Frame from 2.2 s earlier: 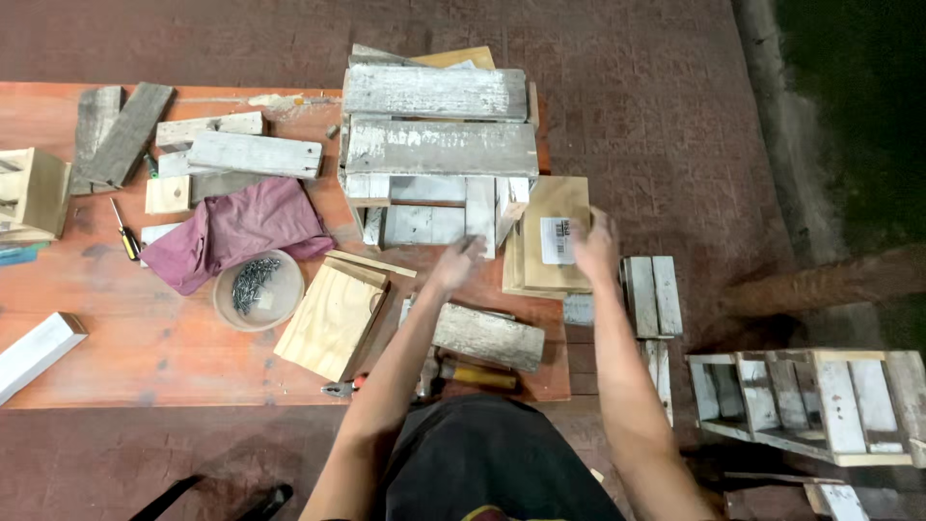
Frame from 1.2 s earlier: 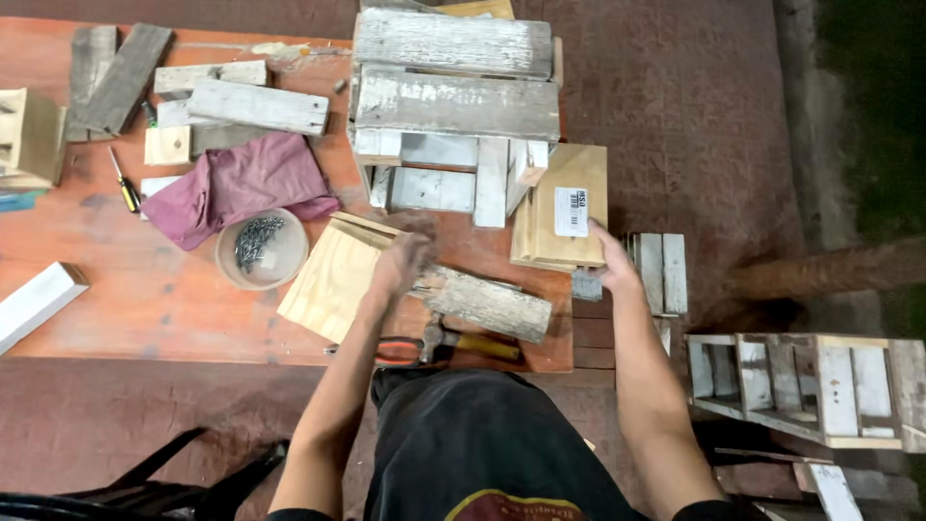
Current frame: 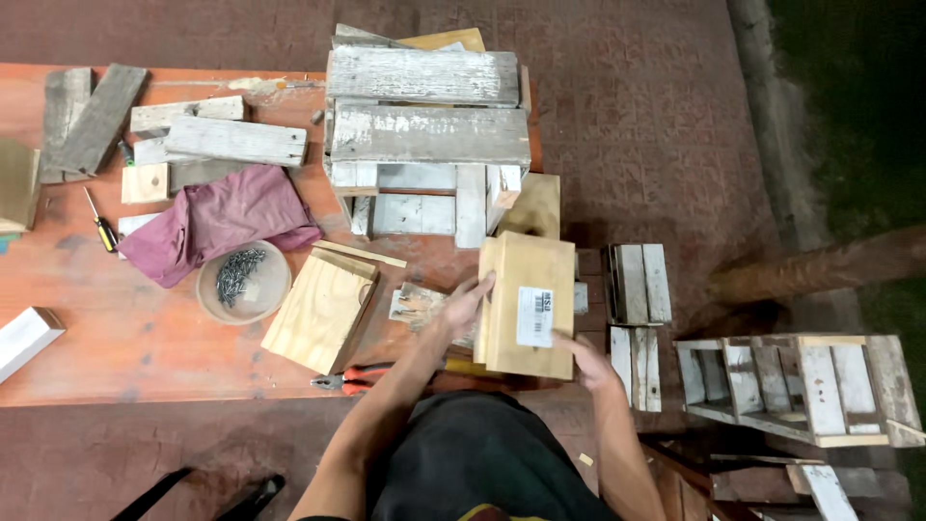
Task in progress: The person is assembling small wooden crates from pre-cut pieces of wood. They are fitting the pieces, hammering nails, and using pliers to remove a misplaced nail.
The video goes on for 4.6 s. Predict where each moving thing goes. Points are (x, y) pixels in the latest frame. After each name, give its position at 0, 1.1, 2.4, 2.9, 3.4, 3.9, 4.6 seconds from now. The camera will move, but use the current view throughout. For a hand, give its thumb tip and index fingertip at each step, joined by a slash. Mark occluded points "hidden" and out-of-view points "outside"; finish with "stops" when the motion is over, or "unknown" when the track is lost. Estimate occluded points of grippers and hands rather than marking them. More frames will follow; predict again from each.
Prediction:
wooden board with barcode label: (531, 305) (491, 291) (430, 226) (440, 210) (451, 216) (495, 306) (565, 237)
wooden board with dark knot: (488, 289) (416, 297) (420, 312) (420, 312) (420, 312) (422, 309) (443, 231)
left hand: (511, 269)/(504, 275) (394, 267)/(404, 264) (424, 208)/(417, 204) (432, 172)/(427, 184) (442, 184)/(424, 195) (414, 266)/(398, 249) (427, 203)/(420, 173)
right hand: (549, 331)/(553, 334) (514, 292)/(517, 274) (451, 222)/(462, 202) (490, 245)/(499, 243) (480, 249)/(475, 247) (538, 340)/(537, 331) (586, 285)/(578, 286)

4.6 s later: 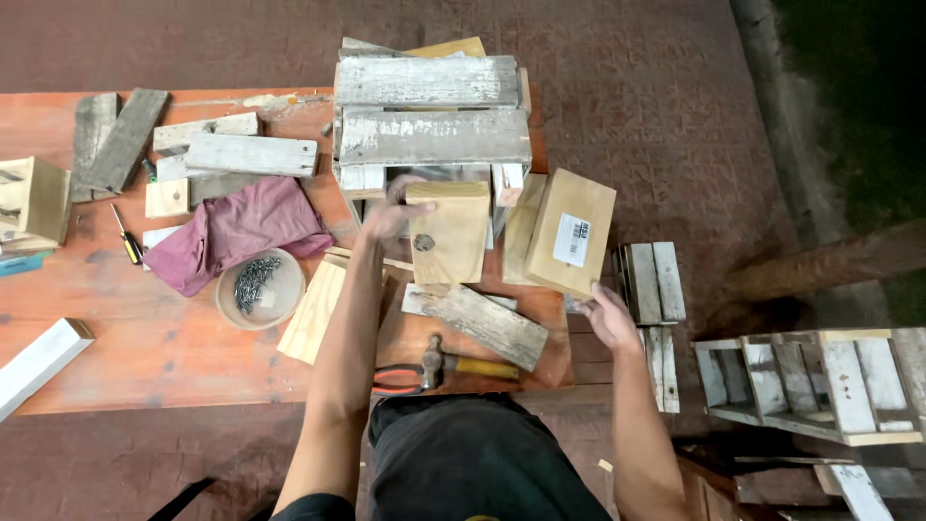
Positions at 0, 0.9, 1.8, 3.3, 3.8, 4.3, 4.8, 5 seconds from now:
wooden board with barcode label: (570, 233) (545, 224) (544, 229) (550, 224) stops
wooden board with dark knot: (449, 232) (441, 207) (440, 290) (440, 310) (437, 299) (452, 302) stops
plain pale pine board: (315, 311) (315, 311) (315, 311) (438, 228) (440, 210) (443, 195) (448, 201) (452, 202)
left hand: (432, 205)/(425, 177) (421, 182)/(414, 168) (426, 255)/(411, 248) (439, 207)/(424, 201) (423, 190)/(415, 184) (443, 200)/(425, 168) (444, 218)/(431, 175) (446, 219)/(434, 180)
right hand: (593, 280)/(585, 282) (549, 252)/(559, 269) (543, 258)/(564, 281) (447, 294)/(463, 279) (447, 256)/(467, 262) (458, 268)/(472, 272) (514, 169)/(524, 175) (486, 198)/(522, 179)

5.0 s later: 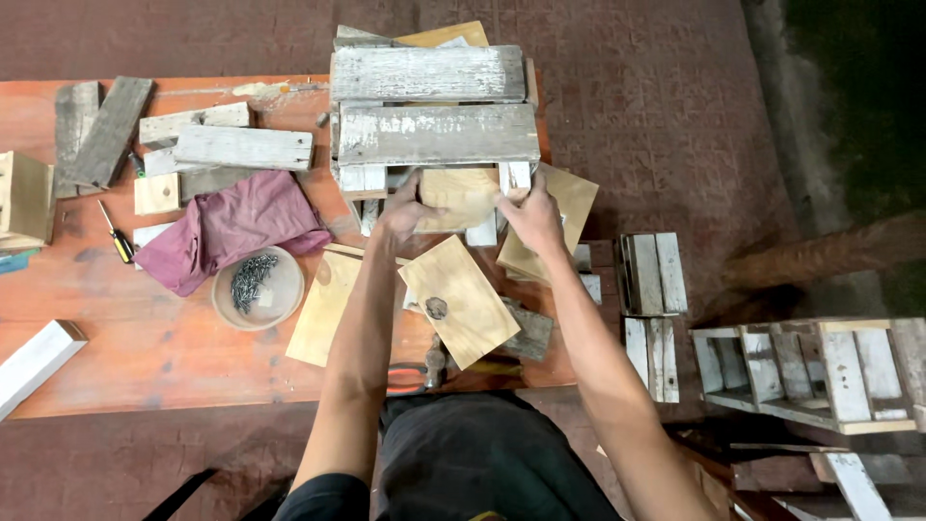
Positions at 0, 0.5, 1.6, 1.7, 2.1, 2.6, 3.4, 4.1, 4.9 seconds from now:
left hand: (451, 217)/(438, 175) (463, 212)/(448, 178) (452, 198)/(435, 162) (456, 198)/(436, 159) (458, 192)/(433, 155) (372, 270)/(360, 258) (286, 270)/(288, 261) (269, 262)/(274, 263) (385, 282)/(389, 278)
right hand: (494, 197)/(530, 175) (497, 200)/(530, 176) (513, 166)/(532, 120) (509, 168)/(524, 127) (506, 172)/(521, 126) (517, 230)/(528, 225) (308, 306)/(315, 304) (391, 333)/(399, 346) (488, 302)/(494, 300)

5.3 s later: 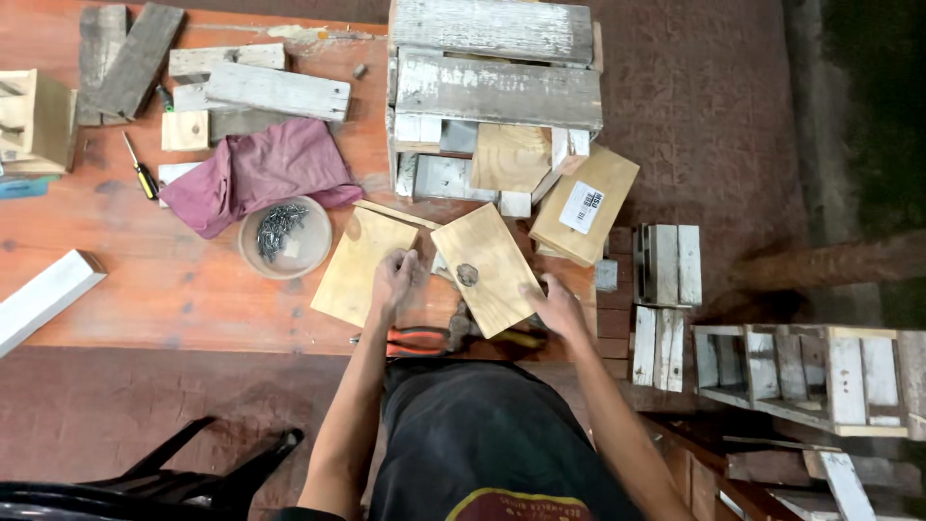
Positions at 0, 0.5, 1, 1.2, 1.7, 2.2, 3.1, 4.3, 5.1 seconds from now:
thin wooden strip: (398, 214) (398, 214) (394, 213) (393, 212) (379, 201) (386, 202) (551, 176) (550, 171) (547, 187)
left hand: (414, 251)/(418, 264) (382, 250)/(390, 262) (374, 261)/(382, 271) (375, 260)/(382, 272) (367, 256)/(375, 266) (369, 220)/(370, 215) (463, 139)/(463, 144) (513, 119)/(509, 118) (532, 133)/(527, 140)
right hand: (522, 292)/(541, 279) (465, 253)/(474, 232) (427, 226)/(427, 216) (428, 221)/(430, 224) (412, 207)/(405, 198) (441, 200)/(444, 195) (586, 222)/(581, 211) (554, 177)/(544, 191) (578, 143)/(543, 170)

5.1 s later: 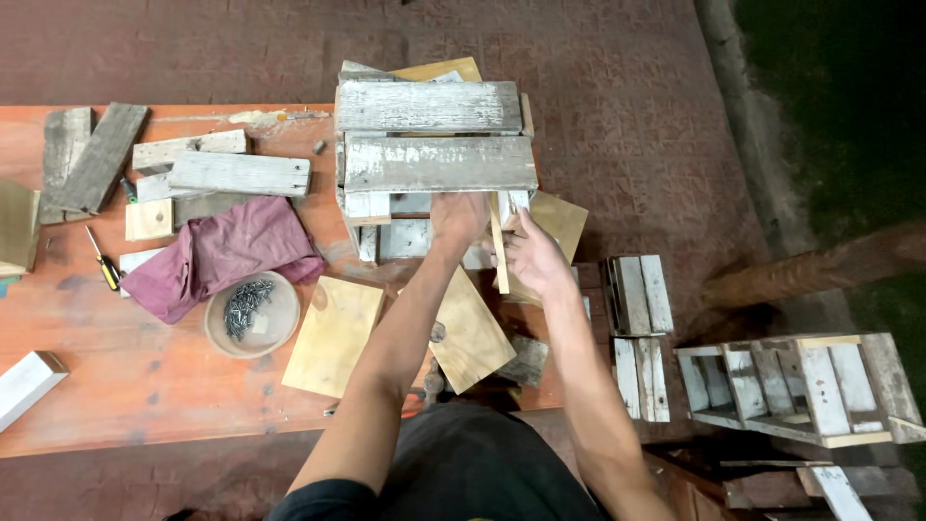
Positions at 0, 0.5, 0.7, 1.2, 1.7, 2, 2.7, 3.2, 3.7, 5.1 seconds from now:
thin wooden strip: (499, 246) (498, 247) (499, 248) (505, 244) (514, 255) (505, 251) (516, 264) (511, 237) (511, 238) (519, 250)
pliers with orange handles: (409, 405) (409, 405) (409, 405) (409, 405) (409, 405) (409, 405) (409, 405) (409, 405) (409, 405) (386, 403)
left hand: (483, 195)/(480, 201) (481, 202)/(476, 212) (480, 205)/(475, 212) (483, 205)/(474, 214) (480, 209)/(476, 215) (482, 204)/(475, 214) (488, 198)/(475, 208) (489, 202)/(477, 212) (489, 203)/(480, 208) (522, 163)/(525, 159)
right hand: (523, 203)/(496, 228) (520, 208)/(503, 219) (520, 211)/(508, 220) (500, 236)/(511, 214) (505, 234)/(509, 219) (508, 230)/(513, 220) (506, 229)/(516, 221) (510, 231)/(518, 226) (499, 245)/(526, 225) (397, 399)/(393, 376)

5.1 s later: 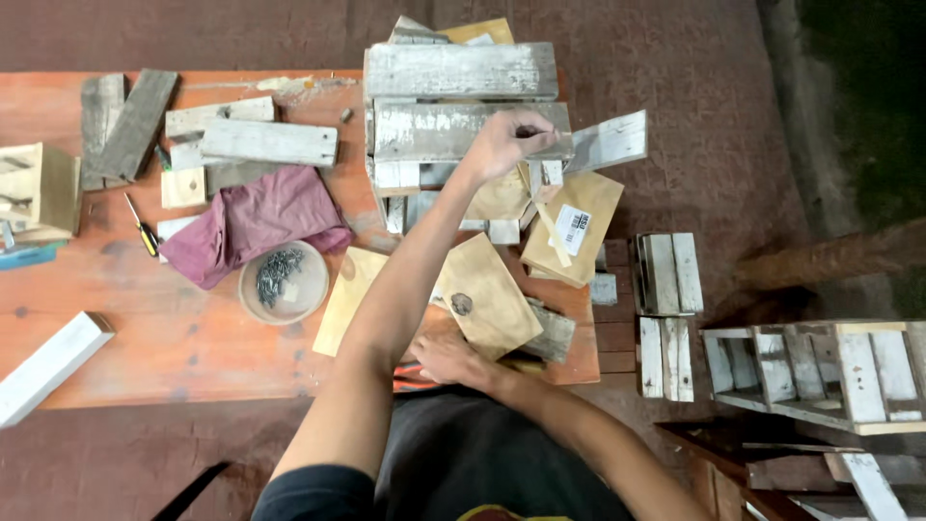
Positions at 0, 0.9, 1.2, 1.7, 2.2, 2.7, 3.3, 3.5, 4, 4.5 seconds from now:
hammer with yellow handle: (514, 365) (514, 365) (514, 365) (490, 390) (526, 424) (609, 282) (626, 140) (649, 134) (653, 116) (619, 110)
right hand: (421, 371)/(416, 348) (425, 358)/(430, 358) (481, 385)/(485, 387) (496, 368)/(506, 347) (499, 390)/(508, 376) (572, 276)/(568, 292) (621, 154)/(634, 178) (619, 164)/(626, 136) (629, 139)/(646, 103) (601, 120)/(615, 101)

